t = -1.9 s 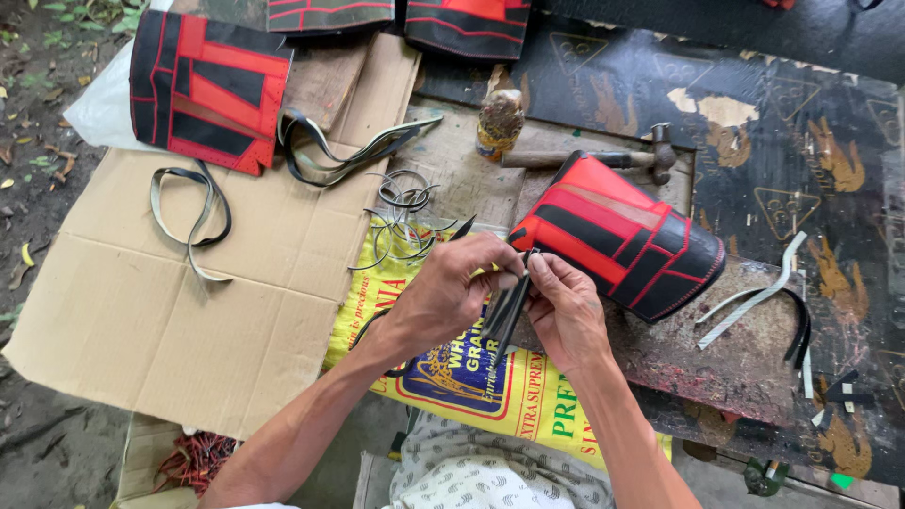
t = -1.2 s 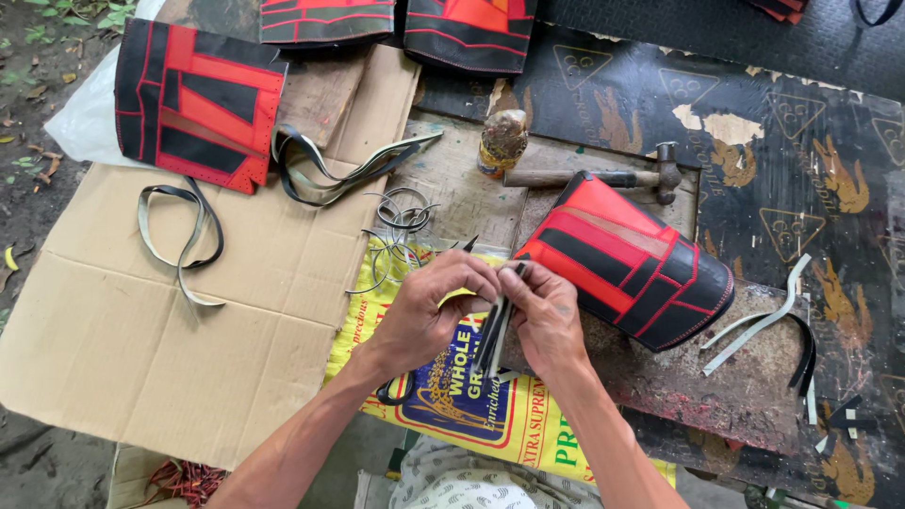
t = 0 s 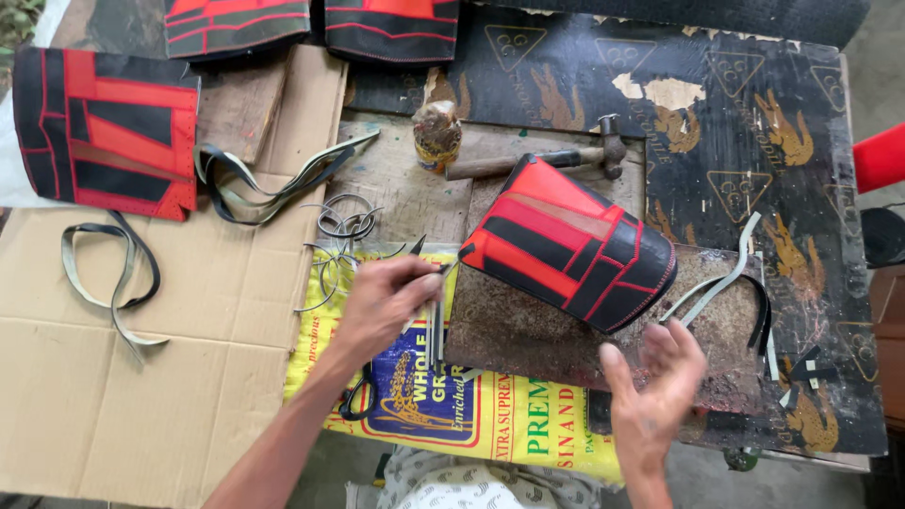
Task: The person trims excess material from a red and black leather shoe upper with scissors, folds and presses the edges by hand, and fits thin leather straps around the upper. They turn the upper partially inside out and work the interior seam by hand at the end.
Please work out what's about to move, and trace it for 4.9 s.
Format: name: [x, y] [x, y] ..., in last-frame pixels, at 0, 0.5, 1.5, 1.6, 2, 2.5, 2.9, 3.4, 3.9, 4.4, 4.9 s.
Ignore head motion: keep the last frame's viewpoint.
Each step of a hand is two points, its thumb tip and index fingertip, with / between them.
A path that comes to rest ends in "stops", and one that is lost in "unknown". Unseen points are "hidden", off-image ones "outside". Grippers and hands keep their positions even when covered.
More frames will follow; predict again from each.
red and black leather shoe upper: [571, 245] [591, 278] [590, 318] [581, 319] [614, 330] [603, 379] [607, 367] [565, 342] [558, 363] [545, 334] [532, 332]
short black leather strip: [440, 269] [545, 310] [576, 254] [579, 268] [611, 353] [625, 382] [610, 328] hidden hidden hidden hidden
left hand: [437, 279]/[439, 269] [526, 332]/[527, 316] [492, 281]/[550, 248] [512, 318]/[562, 275] [567, 362]/[550, 352] [553, 390]/[563, 365] [542, 352]/[541, 326] unknown
right hand: [605, 346]/[653, 321] [543, 386]/[535, 329] [653, 231]/[600, 224] [649, 234]/[602, 223] [683, 269]/[622, 253] [680, 327]/[622, 310] [654, 378]/[636, 313] [625, 336]/[626, 302] [606, 347]/[602, 312] [586, 303]/[587, 280] [581, 304]/[585, 290]

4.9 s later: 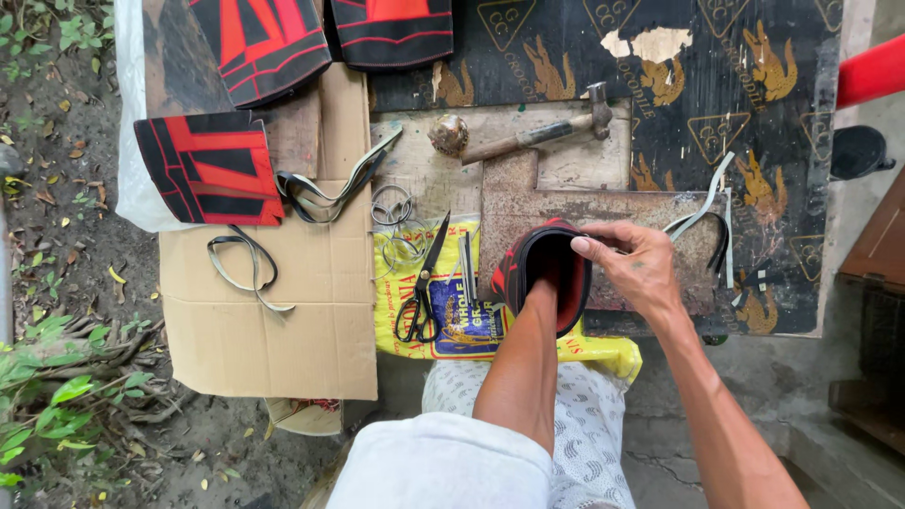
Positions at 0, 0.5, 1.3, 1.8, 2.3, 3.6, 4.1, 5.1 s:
right hand: [579, 246]/[585, 230] [586, 299]/[599, 271] [584, 279]/[582, 263] [591, 290]/[589, 266] [590, 287]/[589, 259] stops

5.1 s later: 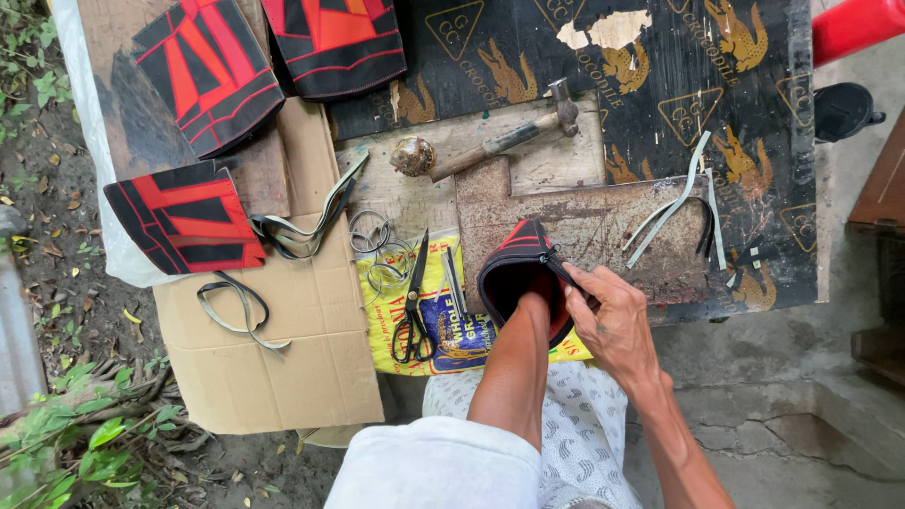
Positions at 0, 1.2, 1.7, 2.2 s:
red and black leather shoe upper: [526, 276] [515, 267] [552, 283] [520, 263]
right hand: [571, 289]/[568, 261] [567, 277]/[563, 250] [588, 287]/[611, 238] [557, 284]/[577, 234]

